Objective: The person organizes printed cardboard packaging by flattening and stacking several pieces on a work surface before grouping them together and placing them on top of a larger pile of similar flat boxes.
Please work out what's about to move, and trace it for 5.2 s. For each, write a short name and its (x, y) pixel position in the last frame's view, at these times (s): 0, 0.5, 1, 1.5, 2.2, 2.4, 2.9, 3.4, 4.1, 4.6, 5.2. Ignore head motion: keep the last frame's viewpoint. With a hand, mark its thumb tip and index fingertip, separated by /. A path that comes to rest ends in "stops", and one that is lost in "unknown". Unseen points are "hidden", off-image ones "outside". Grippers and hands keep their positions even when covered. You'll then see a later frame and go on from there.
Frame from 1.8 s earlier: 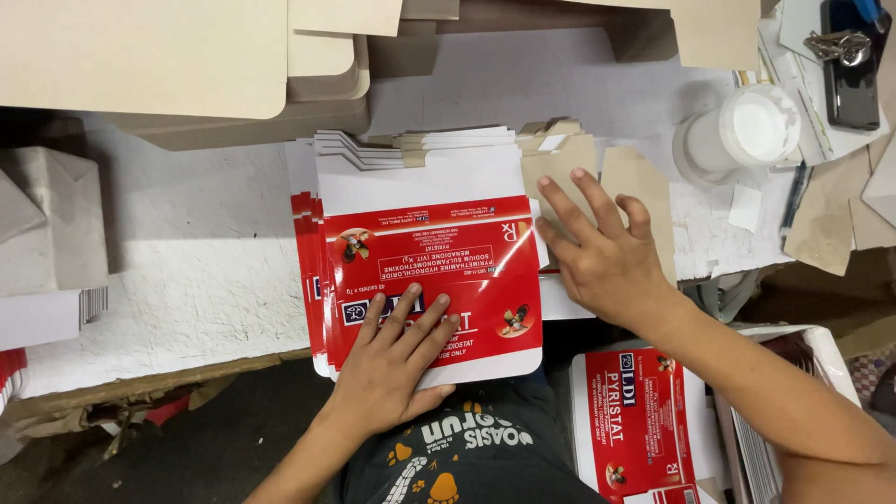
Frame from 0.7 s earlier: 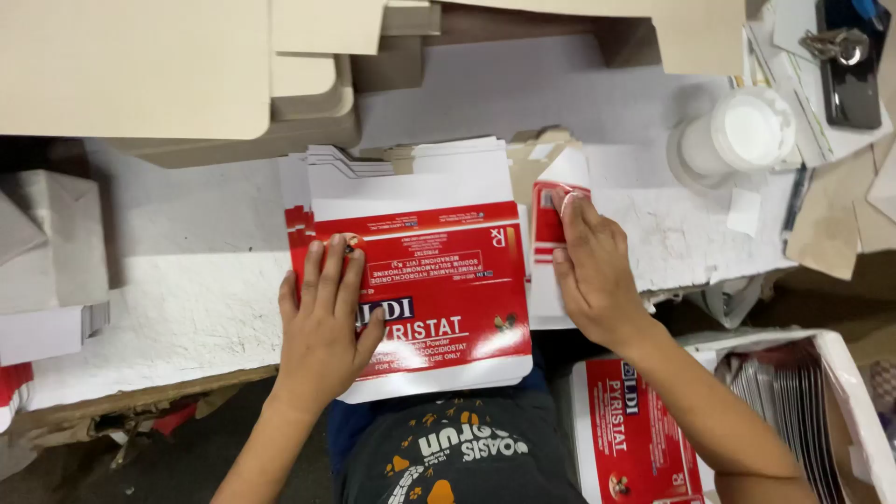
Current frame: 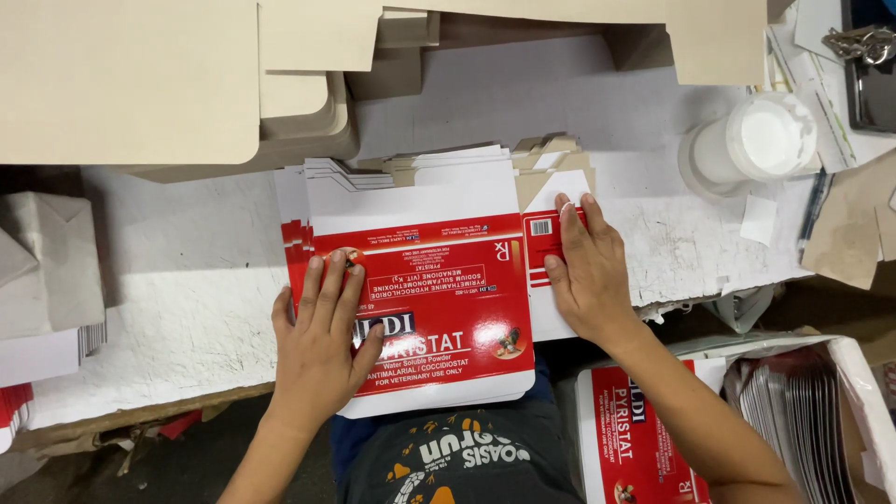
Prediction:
bundle of red and white Pyristat cartons: (437, 284) (441, 284) (444, 285) (445, 283) (438, 335) (438, 352) (491, 339) (468, 376) (472, 259) (478, 351) (452, 331)
left hand: (379, 328)/(356, 268) (378, 336)/(364, 276) (517, 226)/(494, 206) (530, 290)/(497, 219) (318, 314)/(294, 292) (309, 349)/(327, 330) (257, 410)/(228, 327) (220, 355)/(318, 316) (245, 352)/(133, 246) (237, 390)/(184, 338) (183, 382)/(237, 309)
right hand: (550, 256)/(569, 202) (550, 251)/(573, 197) (546, 251)/(565, 197) (549, 249)/(571, 195) (556, 285)/(612, 209) (573, 262)/(624, 209) (708, 337)/(768, 228) (708, 268)/(691, 193) (613, 296)/(690, 196) (598, 314)/(692, 237) (610, 333)/(699, 247)

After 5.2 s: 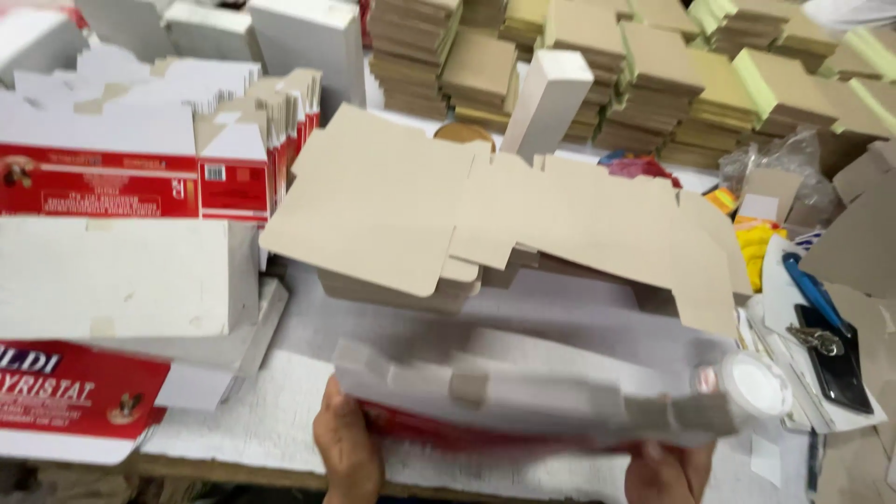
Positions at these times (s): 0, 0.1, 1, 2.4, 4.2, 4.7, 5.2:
bundle of red and white Pyristat cartons: (529, 406) (530, 438) (541, 332) (444, 402) (109, 443) (97, 476) outside
white box with red tape: (123, 277) (123, 277) (123, 277) (123, 277) (123, 277) (123, 277) (145, 256)
left hand: (347, 396)/(377, 362) (330, 401)/(362, 370) (393, 397)/(368, 342) outside/(313, 463) outside unknown
right hand: (642, 435)/(701, 383) (669, 448)/(715, 391) (614, 387)/(708, 333) (570, 378)/(577, 351) (355, 256)/(370, 155) (206, 302)/(166, 201) (169, 315)/(46, 226)

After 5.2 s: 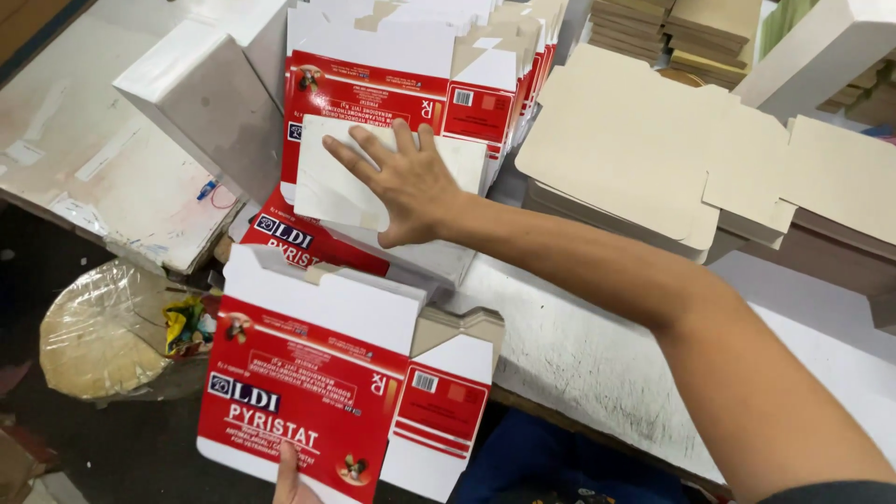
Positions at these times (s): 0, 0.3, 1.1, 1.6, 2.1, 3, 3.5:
bundle of red and white Pyristat cartons: (343, 381) (378, 377) (482, 397) (533, 384) (551, 335) stops
white box with red tape: (385, 182) (399, 128) (398, 74) (397, 75) (409, 73) (422, 28) (445, 10)
large pile of red and white Pyristat cartons: (403, 101) (403, 101) (403, 101) (403, 101) (403, 101) (380, 102) (403, 92)
left hand: (288, 438)/(289, 418) (319, 429)/(314, 411) (403, 446)/(380, 421) (482, 423)/(478, 412) (421, 432)/(366, 426) (337, 148)/(289, 163) (359, 131)/(313, 144)
right hand: (391, 238)/(328, 144) (403, 189)/(340, 77) (401, 103)/(415, 70) (395, 100)/(410, 80) (408, 120)/outside (424, 79)/outside (442, 46)/outside

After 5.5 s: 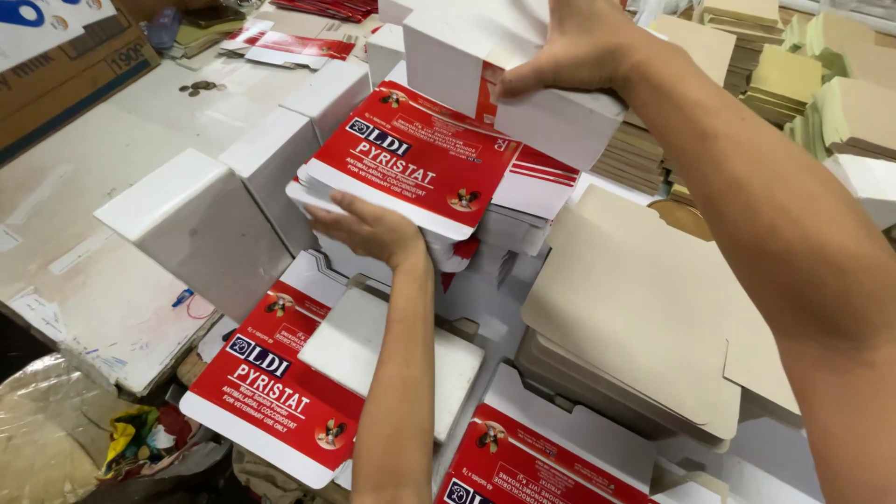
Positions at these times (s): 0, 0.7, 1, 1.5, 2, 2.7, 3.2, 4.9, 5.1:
bundle of red and white Pyristat cartons: (553, 462) (553, 462) (553, 462) (553, 462) (553, 462) (557, 502) outside (598, 410) (555, 365)
white box with red tape: (511, 70) (495, 102) (497, 102) (495, 100) (488, 95) (518, 143) stops
large pile of red and white Pyristat cartons: (441, 168) (439, 172) (438, 173) (424, 172) (419, 163) (425, 206) stops
left hand: (332, 196)/(304, 206) (355, 173)/(312, 191) (376, 181)/(323, 186) (364, 173)/(312, 180) (360, 190)/(311, 194) (511, 482)/(472, 430) outside/(490, 492) unknown
right hand: (509, 99)/(524, 6) (493, 141)/(503, 3) (501, 131)/(509, 5) (506, 126)/(528, 6) (507, 108)/(542, 4) outside outside outside outside

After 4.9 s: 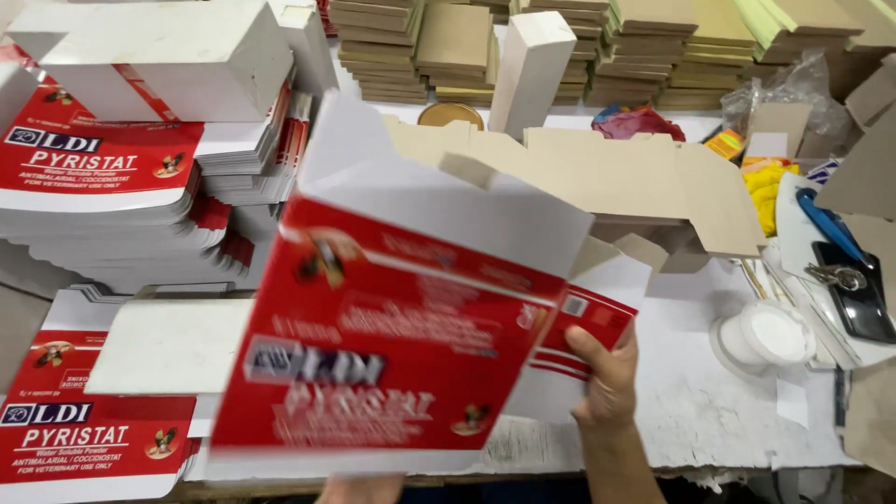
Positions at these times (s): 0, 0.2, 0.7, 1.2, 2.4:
bundle of red and white Pyristat cartons: (427, 308) (366, 291) outside outside (84, 367)
plain white wrapped box: (175, 346) (175, 346) (175, 346) (163, 319) (212, 335)
right hand: (570, 336)/(579, 306) (486, 339)/(508, 300) (220, 390)/(227, 278) (186, 385)/(119, 295) (232, 390)/(164, 267)

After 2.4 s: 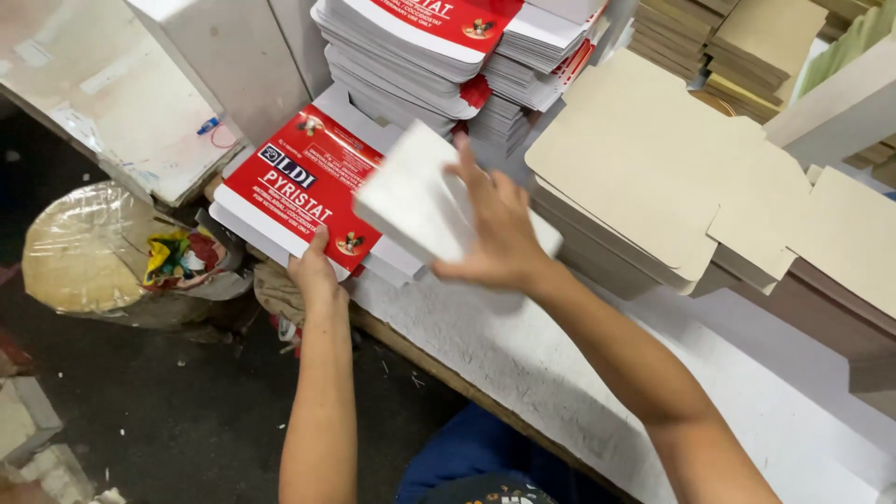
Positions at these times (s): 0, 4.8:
bundle of red and white Pyristat cartons: (325, 186) (348, 315)
plain white wrapped box: (451, 217) (470, 278)
left hand: (321, 226)/(311, 218) (697, 476)/(712, 451)
right hand: (443, 270)/(464, 142) (704, 352)/(752, 315)

